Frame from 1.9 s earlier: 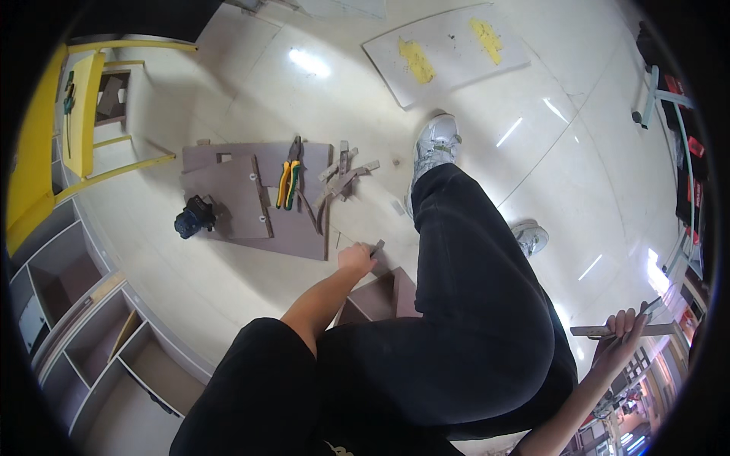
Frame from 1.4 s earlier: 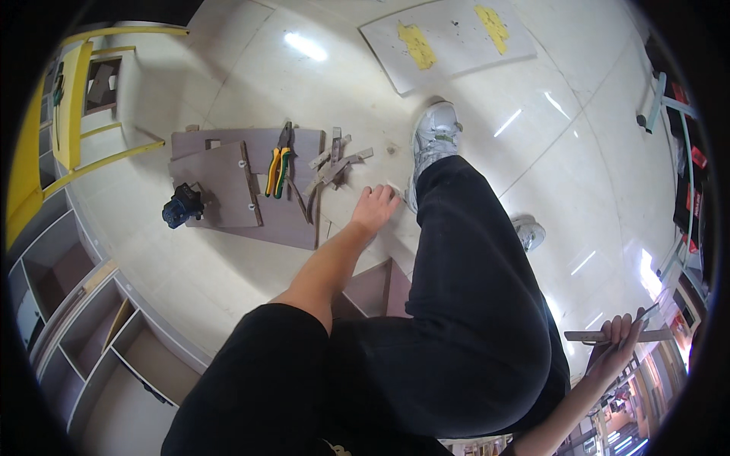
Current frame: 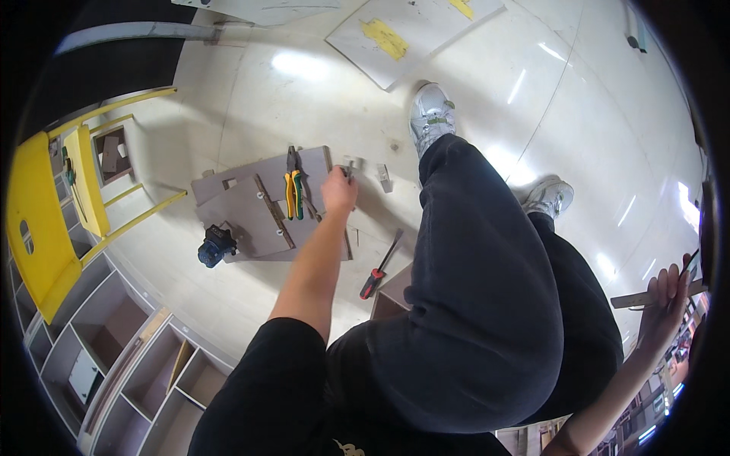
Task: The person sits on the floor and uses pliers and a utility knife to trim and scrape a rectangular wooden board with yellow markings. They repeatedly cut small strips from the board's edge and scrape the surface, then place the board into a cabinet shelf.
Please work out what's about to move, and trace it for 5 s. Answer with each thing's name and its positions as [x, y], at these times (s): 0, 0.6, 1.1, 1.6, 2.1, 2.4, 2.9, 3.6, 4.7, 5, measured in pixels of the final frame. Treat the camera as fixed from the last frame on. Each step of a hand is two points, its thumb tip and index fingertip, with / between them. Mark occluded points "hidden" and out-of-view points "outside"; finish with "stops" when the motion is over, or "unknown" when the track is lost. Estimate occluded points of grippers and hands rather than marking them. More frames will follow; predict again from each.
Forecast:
bunch of short edge-banding scraps: [349, 172] [342, 184] [342, 181] [350, 178] [355, 162] [374, 179] [337, 179] [352, 234] [364, 229] [375, 219]
left hand: [349, 178]/[341, 170] [351, 192]/[332, 177] [339, 188]/[330, 182] [360, 187]/[345, 186] [366, 152]/[365, 149] [387, 179]/[378, 179] [349, 170]/[345, 163] [356, 239]/[349, 239] [373, 235]/[363, 241] [382, 226]/[372, 228]

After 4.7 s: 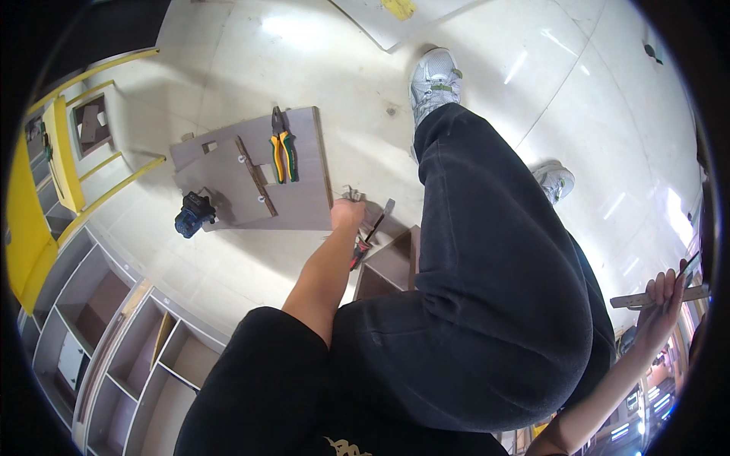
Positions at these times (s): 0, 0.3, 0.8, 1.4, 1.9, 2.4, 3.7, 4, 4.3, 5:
yellow and green pliers: [282, 146] [282, 146] [282, 146] [282, 146] [287, 144] [283, 132] [601, 120] [611, 245] [530, 382] [403, 340]
bunch of long edge-banding strips: [658, 296] [655, 295] [657, 298] [650, 311] [655, 290] [641, 285] [664, 208] [538, 376] [423, 369] [387, 322]
bunch of short edge-banding scraps: [352, 197] [365, 188] [285, 159] [291, 229] [285, 162] [287, 154] [604, 94] [638, 238] [558, 378] [414, 334]
left hand: [362, 204]/[351, 210] [372, 195]/[361, 197] [299, 158]/[296, 153] [299, 232]/[288, 227] [292, 168]/[281, 165] [297, 155]/[276, 157] [597, 109]/[595, 90] [621, 260]/[623, 234] [549, 396]/[550, 370] [418, 335]/[427, 330]
right hand: [680, 278]/[678, 256] [677, 276]/[676, 254] [672, 282]/[665, 268] [668, 292]/[658, 289] [668, 267]/[660, 252] [649, 259]/[642, 252] [660, 209]/[651, 191] [549, 368]/[550, 355] [420, 367]/[420, 365] [387, 326]/[384, 315]

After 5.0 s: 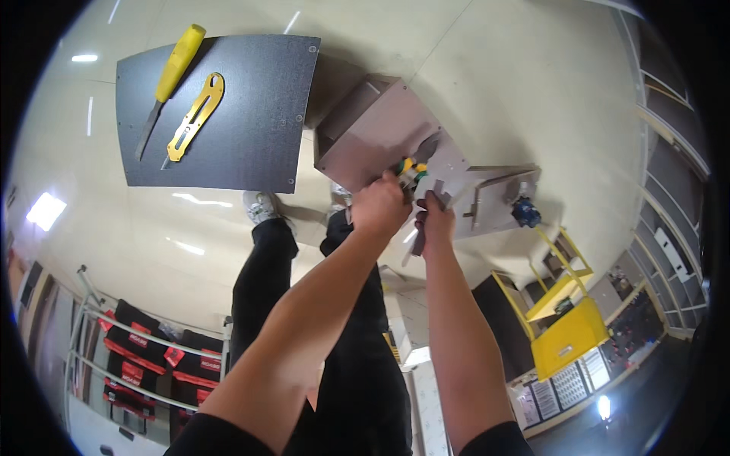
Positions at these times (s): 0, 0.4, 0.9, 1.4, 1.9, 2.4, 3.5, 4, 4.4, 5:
yellow and green pliers: [415, 166] [412, 178] [405, 182] [405, 182] [405, 182] [405, 182] [405, 182] hidden hidden hidden
bunch of long edge-banding strips: [428, 219] [441, 230] [335, 309] hidden hidden hidden hidden hidden hidden hidden
bunch of short edge-banding scraps: [403, 186] [399, 200] [278, 366] hidden hidden hidden hidden hidden hidden hidden
left hand: [402, 204]/[387, 185] [399, 206]/[391, 197] [317, 369]/[295, 333] unknown
right hand: [429, 192]/[427, 194] [437, 207]/[435, 212] [324, 293]/[303, 293] unknown

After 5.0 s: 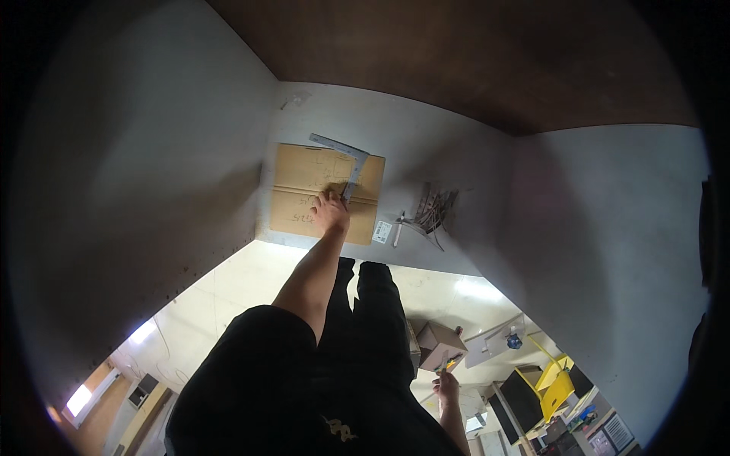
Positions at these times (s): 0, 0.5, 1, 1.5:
steel L-shaped square ruler: [351, 182] [361, 200] [497, 398] outside
single pale edge-banding strip: [443, 376] [454, 352] [526, 333] [522, 438]
left hand: [347, 201]/[332, 194] [360, 209]/[354, 199] [400, 387]/[420, 375] outside
right hand: [442, 368]/[435, 373] [447, 355]/[451, 347] [499, 355]/[497, 339] outside/[493, 441]

